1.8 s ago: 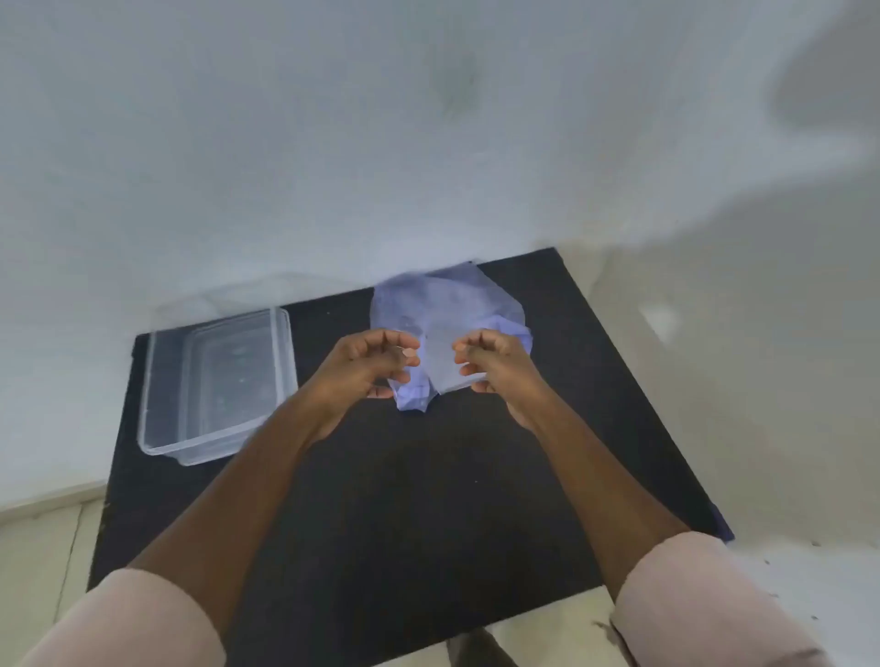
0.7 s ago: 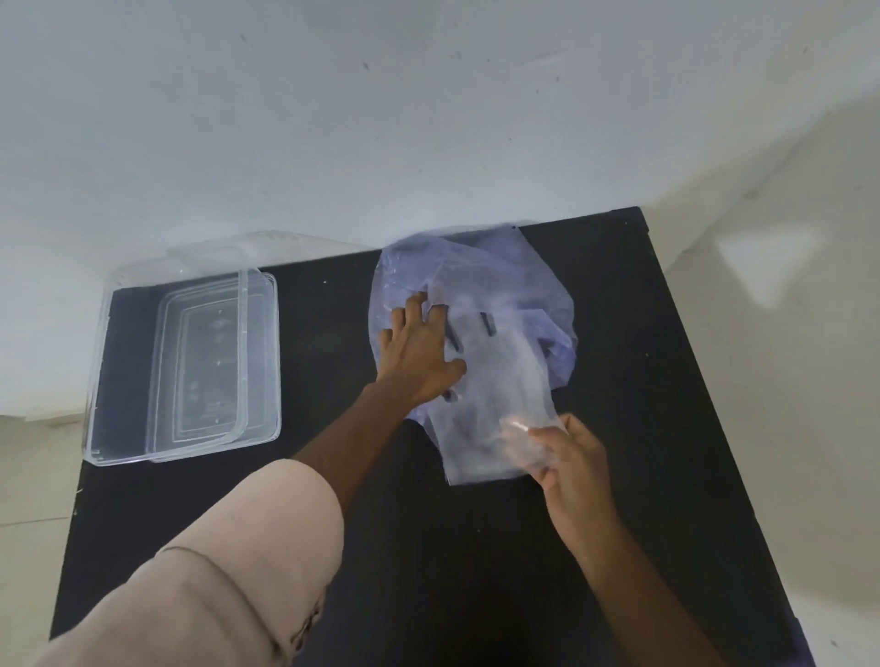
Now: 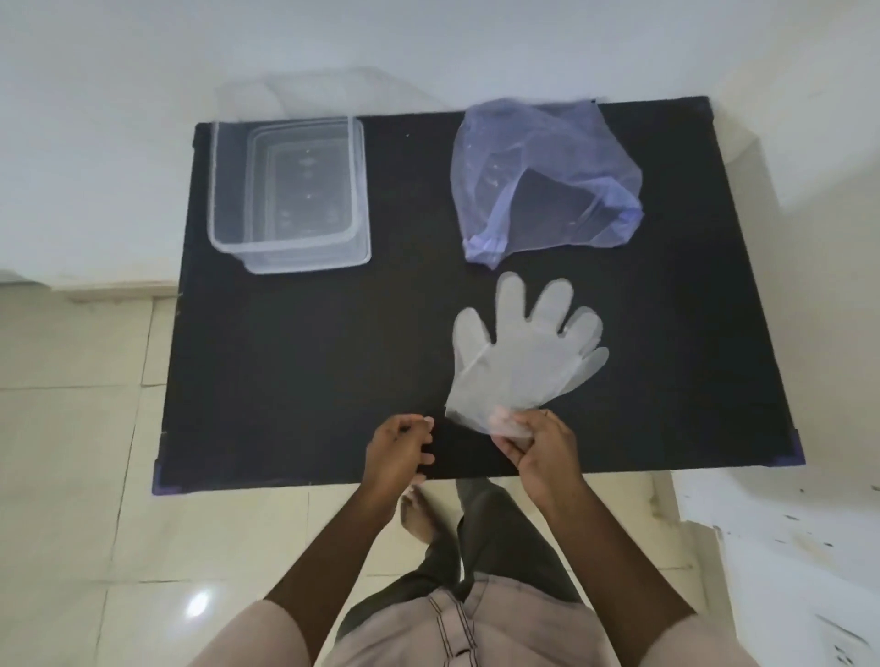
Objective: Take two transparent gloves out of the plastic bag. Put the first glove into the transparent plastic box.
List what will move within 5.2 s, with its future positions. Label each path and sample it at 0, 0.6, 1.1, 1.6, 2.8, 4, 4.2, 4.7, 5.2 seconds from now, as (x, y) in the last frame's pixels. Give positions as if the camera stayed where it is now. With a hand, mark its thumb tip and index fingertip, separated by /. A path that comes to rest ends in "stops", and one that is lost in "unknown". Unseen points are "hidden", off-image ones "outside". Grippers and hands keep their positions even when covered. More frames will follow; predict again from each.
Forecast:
transparent plastic glove: (527, 360) (518, 374) (522, 367) (519, 376) (606, 316) (464, 286) (448, 235) (430, 201) (252, 170)
transparent plastic glove: (527, 360) (527, 372) (531, 365) (533, 352) (521, 377) stops
left hand: (427, 424)/(427, 427) (438, 410)/(443, 423) (439, 379)/(445, 392) (493, 460)/(481, 398) (568, 304)/(562, 231) (413, 189)/(405, 165) (373, 115)/(379, 133) (332, 79)/(345, 105) (167, 34)/(189, 57)
right hand: (509, 414)/(510, 406) (474, 437)/(500, 417) (465, 406)/(482, 398) (520, 369)/(525, 374) (618, 260)/(616, 261) (548, 160)/(538, 172) (529, 106)/(521, 118) (469, 78)/(465, 93) (319, 40)/(309, 47)

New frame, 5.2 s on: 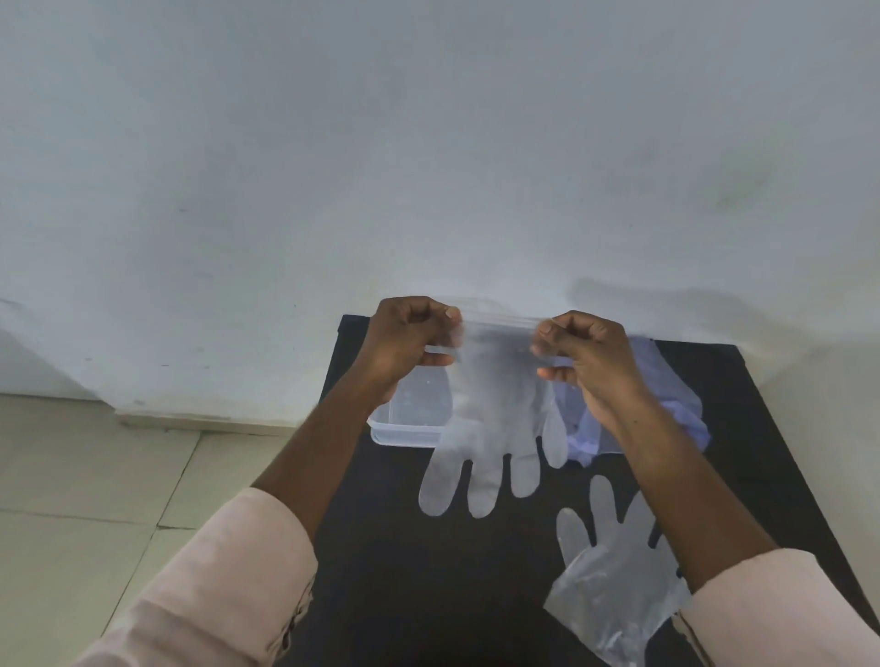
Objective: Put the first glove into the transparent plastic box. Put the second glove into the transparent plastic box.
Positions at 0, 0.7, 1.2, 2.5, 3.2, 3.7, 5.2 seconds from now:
transparent plastic glove: (492, 402) (434, 345) (438, 243) (431, 371) (428, 394) stops
transparent plastic glove: (616, 580) (616, 580) (616, 580) (616, 580) (616, 580) (616, 580) (622, 546)
left hand: (452, 315)/(458, 326) (391, 254)/(400, 259) (398, 192)/(402, 205) (412, 401)/(400, 405) (442, 359)/(446, 349) (598, 496)/(605, 492) (613, 531)/(606, 521)
right hand: (544, 328)/(540, 333) (474, 263)/(472, 270) (487, 208)/(479, 208) (456, 406)/(458, 404) (486, 373)/(484, 366) (616, 508)/(608, 505) (659, 615)/(694, 573)

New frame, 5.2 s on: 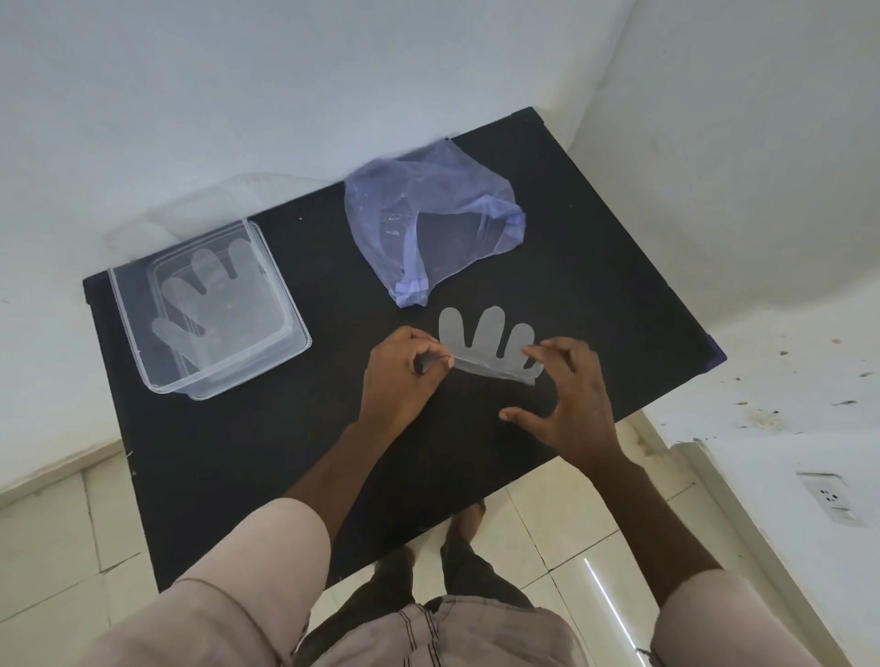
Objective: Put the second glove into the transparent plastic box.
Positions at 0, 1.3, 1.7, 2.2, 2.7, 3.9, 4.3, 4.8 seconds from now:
transparent plastic glove: (484, 355) (271, 251) (225, 231) (229, 226) (254, 256) (211, 251) (242, 294) (254, 315)
left hand: (446, 356)/(440, 349) (81, 257)/(92, 244) (96, 267)/(75, 235) (54, 238)/(8, 167) (58, 205)/(89, 220) (128, 299)/(135, 304) (167, 330)/(172, 340) (185, 350)/(177, 330)
right hand: (501, 405)/(522, 353) (172, 178)/(175, 187) (117, 138)/(112, 148) (124, 129)/(120, 138) (163, 152)/(149, 158) (215, 262)/(222, 265) (246, 296)/(247, 298) (256, 331)/(264, 317)

